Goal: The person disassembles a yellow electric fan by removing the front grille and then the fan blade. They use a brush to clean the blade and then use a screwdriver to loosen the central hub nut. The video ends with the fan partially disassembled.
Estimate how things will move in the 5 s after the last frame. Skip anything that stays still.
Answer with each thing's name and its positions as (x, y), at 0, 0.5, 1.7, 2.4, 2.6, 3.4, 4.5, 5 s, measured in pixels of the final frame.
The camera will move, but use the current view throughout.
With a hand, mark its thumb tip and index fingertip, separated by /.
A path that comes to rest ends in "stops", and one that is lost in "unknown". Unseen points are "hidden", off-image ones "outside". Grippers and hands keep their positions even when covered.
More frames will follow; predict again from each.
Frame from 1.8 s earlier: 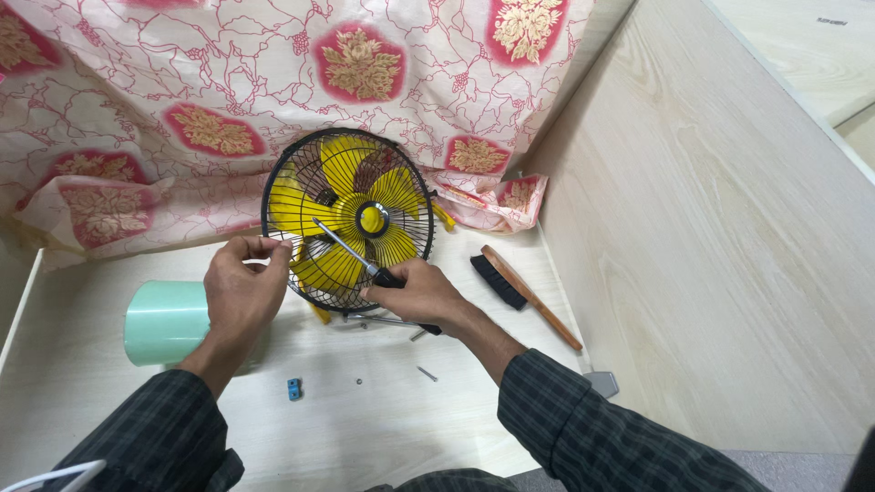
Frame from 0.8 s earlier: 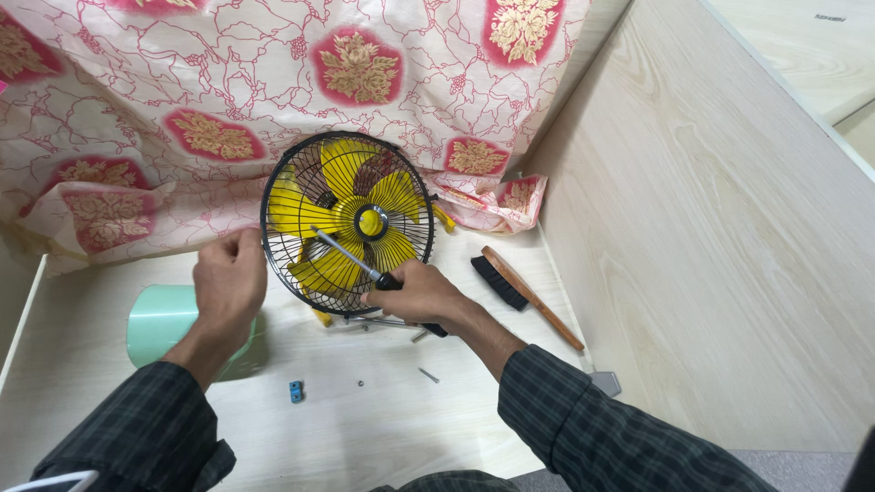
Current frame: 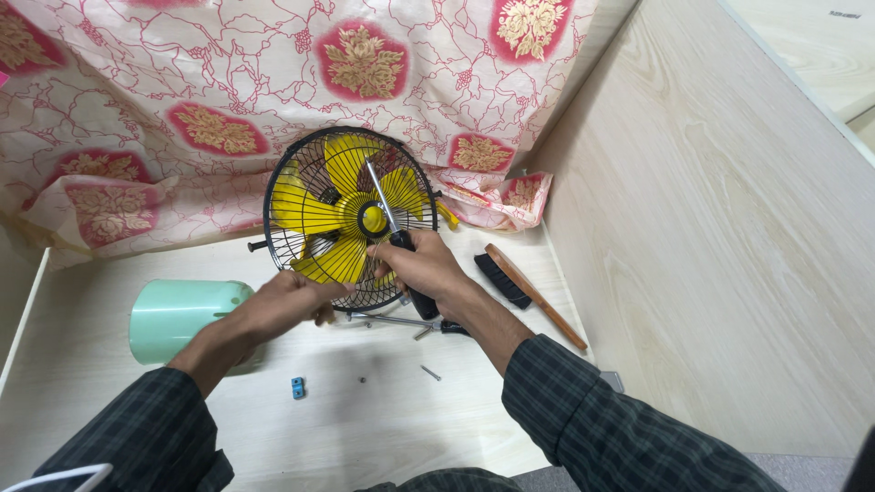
black-handled screwdriver: (399, 238) (383, 249) (375, 256) (381, 257) (386, 254) (365, 270) (401, 296) (413, 313)
left hand: (348, 294)/(334, 319) (377, 323)/(355, 269) (337, 276)/(324, 267) (344, 301)/(364, 276) (332, 276)/(317, 271) (267, 258)/(251, 252) (291, 275)/(272, 256) (300, 287)/(270, 268)
right hand: (374, 252)/(379, 263) (355, 256)/(359, 266) (361, 302)/(373, 279) (362, 302)/(369, 281) (361, 287)/(381, 280) (365, 295)/(359, 279) (412, 312)/(400, 302) (427, 327)/(410, 313)

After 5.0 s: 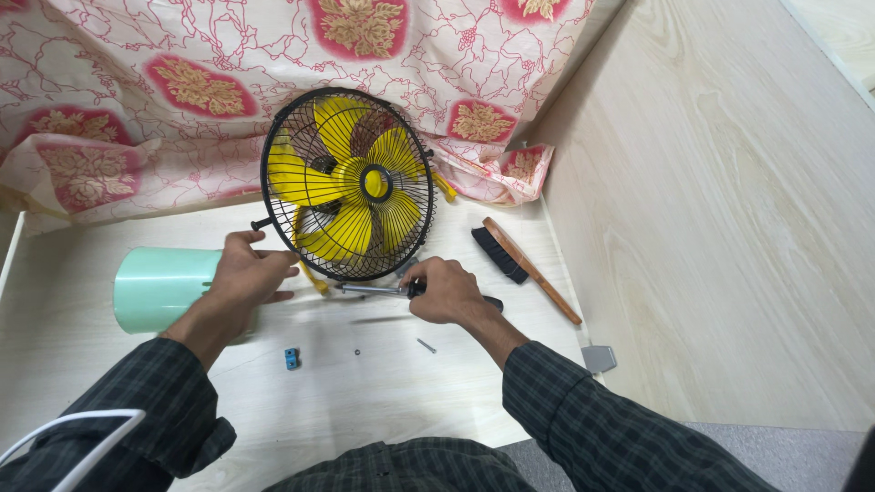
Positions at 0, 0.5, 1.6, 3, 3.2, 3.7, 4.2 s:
black-handled screwdriver: (409, 288) (399, 245) (445, 239) stops
left hand: (291, 259)/(259, 239) (283, 229)/(271, 227) (317, 282)/(290, 262) (303, 273)/(317, 278) (304, 278)/(318, 280) (299, 275)/(314, 280) (298, 273)/(314, 279)
right hand: (423, 303)/(405, 288) (386, 255)/(390, 260) (425, 249)/(433, 236) (423, 250)/(427, 242) (426, 252)/(429, 242) (427, 255)/(429, 244) (427, 257)/(423, 248)

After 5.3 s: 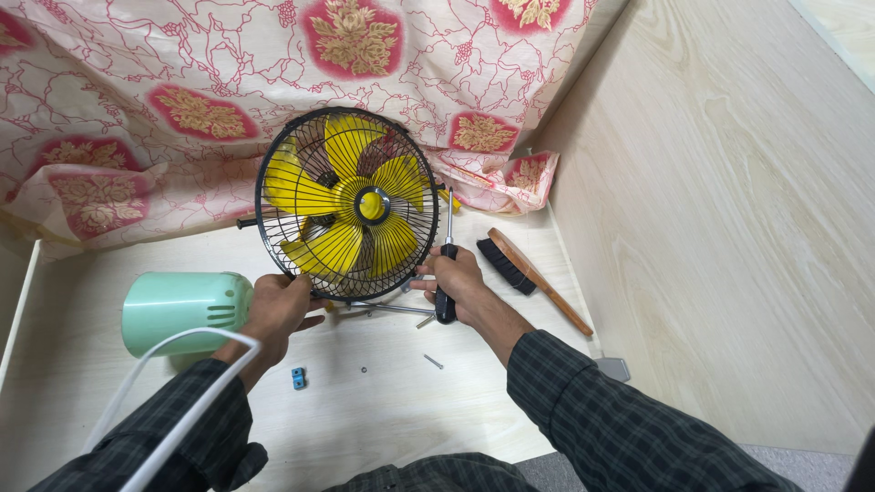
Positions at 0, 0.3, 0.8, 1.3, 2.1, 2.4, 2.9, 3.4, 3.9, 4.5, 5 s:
black-handled screwdriver: (448, 251) (451, 251) (451, 248) (443, 248) (433, 241) (409, 243) (399, 245) (396, 245) (391, 245) stops
left hand: (306, 280)/(315, 290) (307, 265)/(309, 279) (297, 270)/(303, 285) (293, 266)/(303, 278) (299, 270)/(303, 279) (296, 273)/(292, 273) (290, 267)/(305, 265) (276, 242)/(276, 245) (282, 252)/(278, 248) (285, 267)/(271, 259) (290, 281)/(274, 253)
right hand: (437, 264)/(432, 254) (437, 262)/(435, 252) (430, 263)/(426, 254) (424, 261)/(419, 255) (413, 253)/(409, 252) (400, 259)/(403, 266) (391, 261)/(396, 269) (385, 261)/(389, 262) (381, 263)/(384, 263) stops

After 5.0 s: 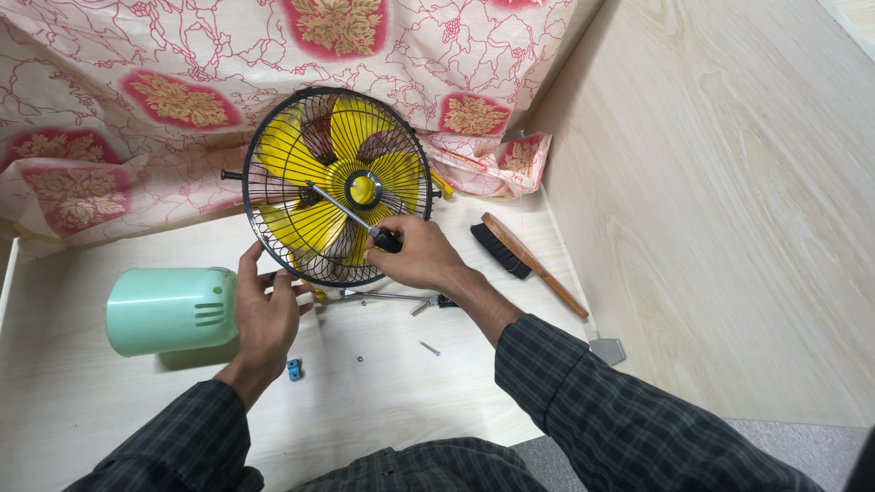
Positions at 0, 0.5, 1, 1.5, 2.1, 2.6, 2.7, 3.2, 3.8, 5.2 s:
black-handled screwdriver: (380, 235) (375, 244) (370, 242) (370, 241) (368, 244) (365, 246) (364, 247) (362, 248) (366, 245) (442, 235)
left hand: (282, 274)/(264, 247) (275, 288)/(281, 269) (266, 280)/(282, 268) (275, 276)/(278, 261) (277, 284)/(276, 258) (277, 287)/(273, 257) (276, 286)/(273, 257) (274, 288)/(271, 257) (274, 290)/(270, 264) (243, 248)/(274, 253)
right hand: (371, 256)/(374, 254) (366, 267)/(371, 260) (363, 267)/(366, 258) (361, 264)/(365, 256) (357, 266)/(361, 257) (355, 269)/(360, 261) (355, 269)/(360, 260) (354, 270)/(357, 261) (358, 266)/(360, 256) (409, 232)/(422, 243)

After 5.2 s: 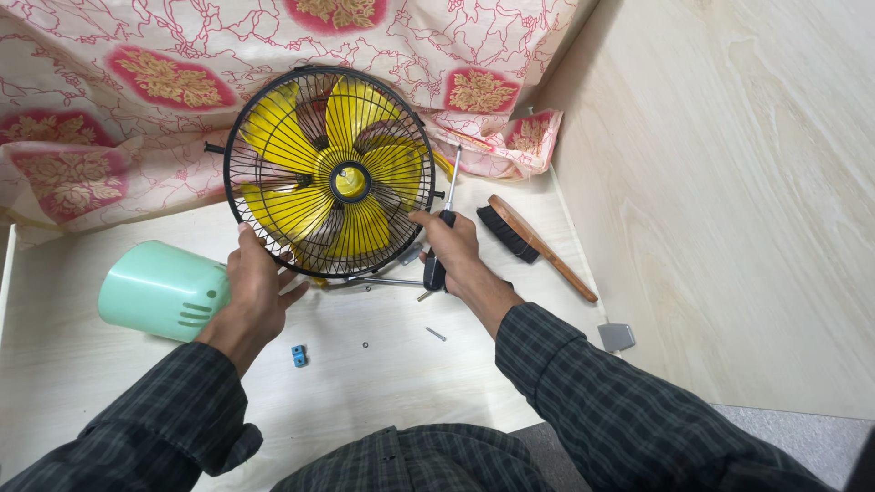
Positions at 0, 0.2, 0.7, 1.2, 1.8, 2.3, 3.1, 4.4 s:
black-handled screwdriver: (446, 219) (451, 213) (454, 204) (453, 217) (454, 210) (444, 203) (432, 206) (435, 221)
left hand: (246, 230)/(278, 236) (241, 235)/(276, 238) (262, 234)/(261, 236) (307, 263)/(315, 264) (301, 258)/(310, 258) (297, 251)/(297, 255) (282, 251)/(281, 252) (269, 269)/(277, 248)
right hand: (412, 216)/(425, 227) (415, 198)/(418, 208) (407, 189)/(432, 212) (406, 193)/(429, 224) (416, 190)/(438, 226) (394, 190)/(418, 217) (383, 193)/(411, 220) (392, 199)/(409, 236)

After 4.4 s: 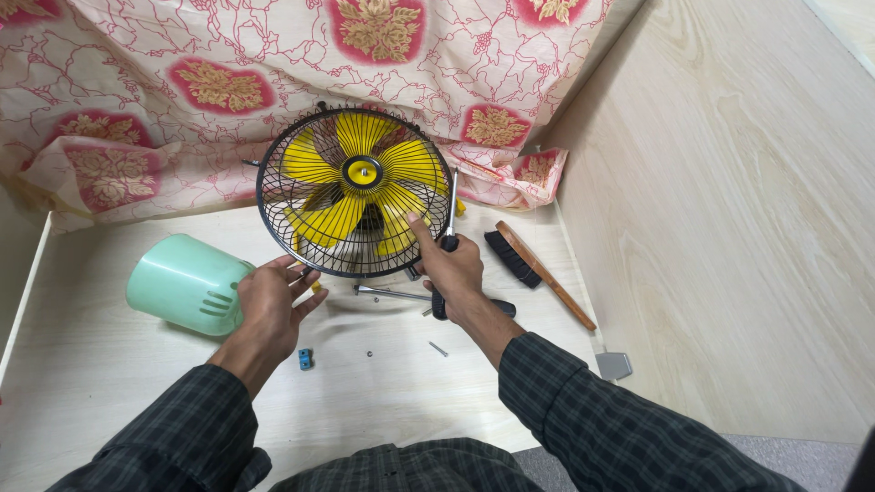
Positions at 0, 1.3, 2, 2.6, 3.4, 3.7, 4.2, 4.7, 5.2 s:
black-handled screwdriver: (450, 242) (453, 242) (471, 238) (464, 245) (476, 240) (473, 235) (476, 234) (478, 234) (469, 217)
left hand: (285, 280)/(293, 259) (294, 287)/(299, 264) (286, 275)/(290, 263) (294, 236)/(294, 262) (298, 230)/(266, 252) (317, 235)/(272, 242) (311, 236)/(266, 238) (292, 229)/(240, 236) (298, 232)/(228, 248)
right hand: (410, 219)/(423, 255) (409, 222)/(427, 250) (442, 214)/(443, 245) (420, 228)/(437, 239) (436, 242)/(454, 222) (437, 238)/(447, 224) (447, 231)/(445, 233) (456, 224)/(448, 236) (427, 212)/(453, 197)

